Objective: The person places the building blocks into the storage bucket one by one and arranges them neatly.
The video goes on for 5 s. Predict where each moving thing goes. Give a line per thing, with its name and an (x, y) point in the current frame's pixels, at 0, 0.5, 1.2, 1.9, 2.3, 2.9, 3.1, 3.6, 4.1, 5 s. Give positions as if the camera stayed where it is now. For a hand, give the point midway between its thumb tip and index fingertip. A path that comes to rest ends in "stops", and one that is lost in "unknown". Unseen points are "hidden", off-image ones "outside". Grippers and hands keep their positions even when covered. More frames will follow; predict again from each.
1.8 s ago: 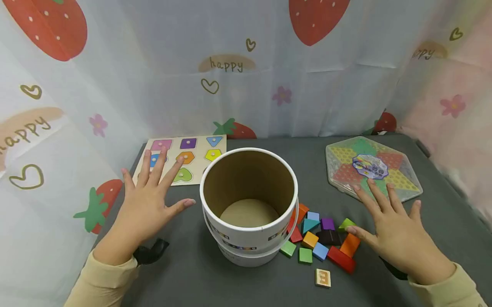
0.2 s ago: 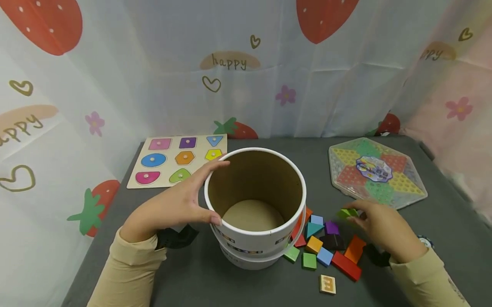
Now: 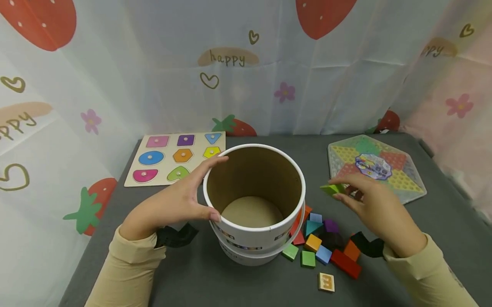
lime green triangular block: (333, 188) (277, 171) (243, 209) stops
orange block: (308, 211) (308, 211) (308, 211) (308, 211) (308, 200) (308, 183) (308, 157) (257, 169) (239, 220) (239, 220)
right hand: (324, 189) (275, 174) (267, 179) (296, 190) (291, 206) (298, 183) (303, 162) (266, 172) (262, 186) (290, 206)

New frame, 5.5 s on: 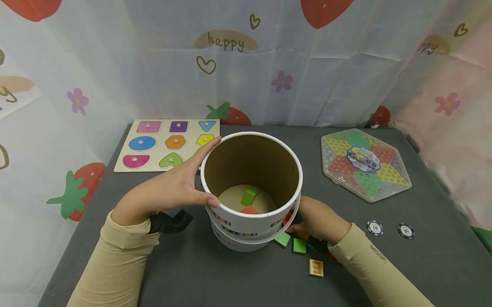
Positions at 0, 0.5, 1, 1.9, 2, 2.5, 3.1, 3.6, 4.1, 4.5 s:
red block: (288, 222) (288, 218) (316, 153) (249, 194) (245, 209) hidden hidden hidden hidden hidden
green cube block: (282, 240) (282, 240) (282, 240) (282, 240) (282, 240) (282, 240) (281, 240) (286, 240) (317, 176) (267, 174)
right hand: (277, 213) (279, 205) (304, 156) (247, 182) (250, 181) (294, 181) (274, 231) (278, 234) (304, 178) (262, 177)

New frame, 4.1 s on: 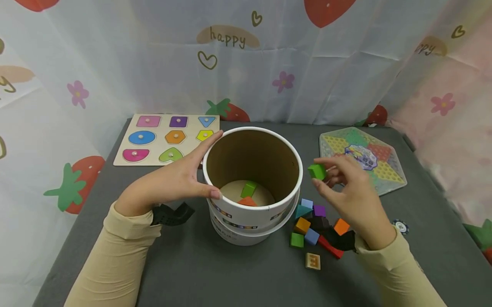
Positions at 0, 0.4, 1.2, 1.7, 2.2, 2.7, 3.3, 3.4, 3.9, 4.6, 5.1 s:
green cube block: (317, 172) (268, 169) hidden hidden hidden hidden hidden hidden hidden hidden hidden
teal triangular block: (302, 211) (302, 211) (302, 211) (302, 211) (300, 206) (315, 148) (258, 171) (258, 171) (260, 190) stops
right hand: (304, 174) (263, 172) (297, 164) (295, 203) (294, 203) (308, 149) (255, 171) (256, 171) (298, 158) (294, 195) (294, 202)

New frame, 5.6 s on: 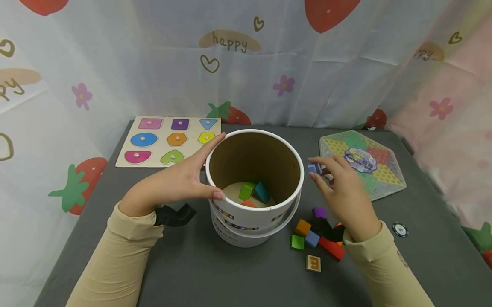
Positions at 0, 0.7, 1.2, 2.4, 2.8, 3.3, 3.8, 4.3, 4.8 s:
light blue cube block: (314, 169) (266, 166) (231, 194) stops
yellow cube block: (303, 227) (303, 227) (303, 227) (303, 227) (303, 226) (303, 224) (316, 180) (278, 162) hidden
right hand: (301, 169) (262, 167) (292, 151) (289, 212) (286, 222) (289, 219) (304, 182) (276, 165) (276, 165)

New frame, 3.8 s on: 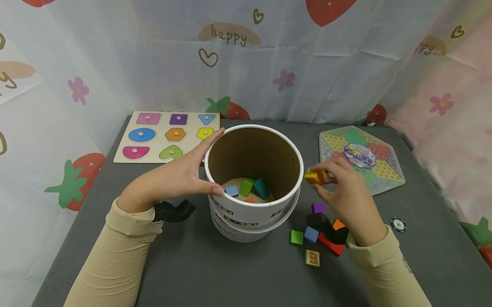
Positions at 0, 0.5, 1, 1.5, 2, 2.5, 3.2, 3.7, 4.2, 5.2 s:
yellow cube block: (315, 177) (278, 158) hidden hidden hidden hidden hidden hidden hidden hidden
green cube block: (296, 237) (296, 237) (296, 237) (296, 237) (296, 237) (296, 230) (296, 153) (256, 183) hidden hidden
right hand: (304, 179) (276, 162) (276, 161) (297, 188) (285, 222) (283, 227) (288, 161) (261, 166) (299, 186) (299, 236)

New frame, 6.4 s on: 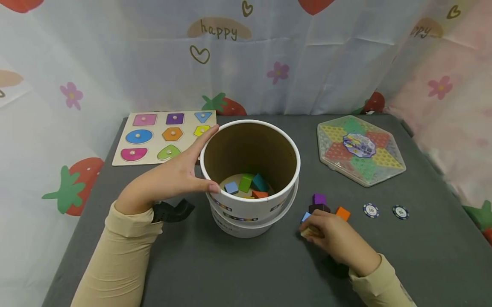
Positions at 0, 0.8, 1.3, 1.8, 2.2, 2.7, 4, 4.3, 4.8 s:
wooden letter tile: (309, 233) (273, 150) hidden hidden hidden hidden hidden hidden hidden
light blue cube block: (305, 217) (305, 217) (305, 217) (305, 217) (305, 217) (307, 219) (263, 149) (253, 168) (240, 192)
right hand: (298, 228) (272, 155) (263, 153) (301, 167) (295, 196) (293, 218) (257, 156) (259, 159) (311, 186)

